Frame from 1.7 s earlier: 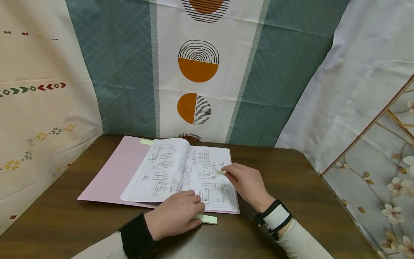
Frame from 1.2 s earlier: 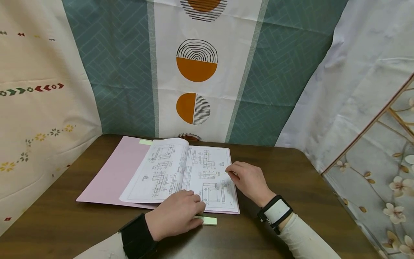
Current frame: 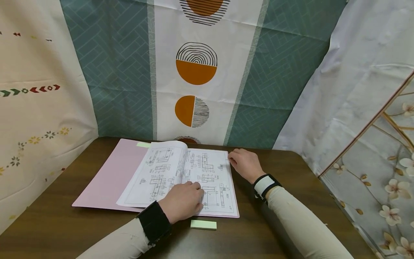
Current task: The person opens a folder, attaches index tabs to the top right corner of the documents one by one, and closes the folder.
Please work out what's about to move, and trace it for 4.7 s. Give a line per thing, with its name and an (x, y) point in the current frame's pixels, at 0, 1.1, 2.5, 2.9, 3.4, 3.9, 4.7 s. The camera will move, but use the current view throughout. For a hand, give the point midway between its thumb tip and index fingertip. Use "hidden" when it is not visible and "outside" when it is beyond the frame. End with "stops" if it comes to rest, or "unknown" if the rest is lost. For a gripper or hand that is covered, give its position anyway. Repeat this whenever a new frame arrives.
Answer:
left hand: (198, 203) (200, 201) (201, 201) (200, 200) (213, 179) (223, 166) (225, 163)

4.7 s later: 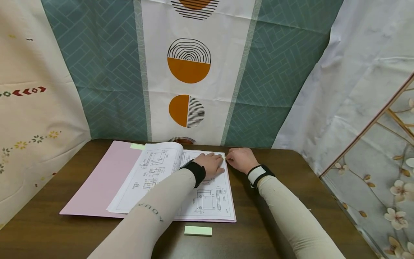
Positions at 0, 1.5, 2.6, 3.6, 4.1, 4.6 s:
left hand: (222, 165) (216, 163) (200, 181) (178, 194) (161, 196) (139, 189)
right hand: (225, 160) (225, 160) (224, 179) (222, 209) (222, 215) (223, 214)

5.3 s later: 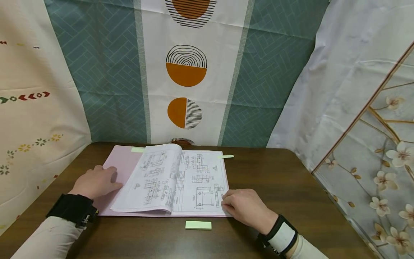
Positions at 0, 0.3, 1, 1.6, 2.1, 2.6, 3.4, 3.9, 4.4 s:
pink folder with documents: (162, 181) (162, 181) (159, 180) (156, 179) hidden hidden (194, 176) (203, 179) (204, 181)
right hand: (222, 208) (222, 207) (222, 208) (221, 208) (222, 207) (222, 207) (224, 206) (230, 199) (236, 191)

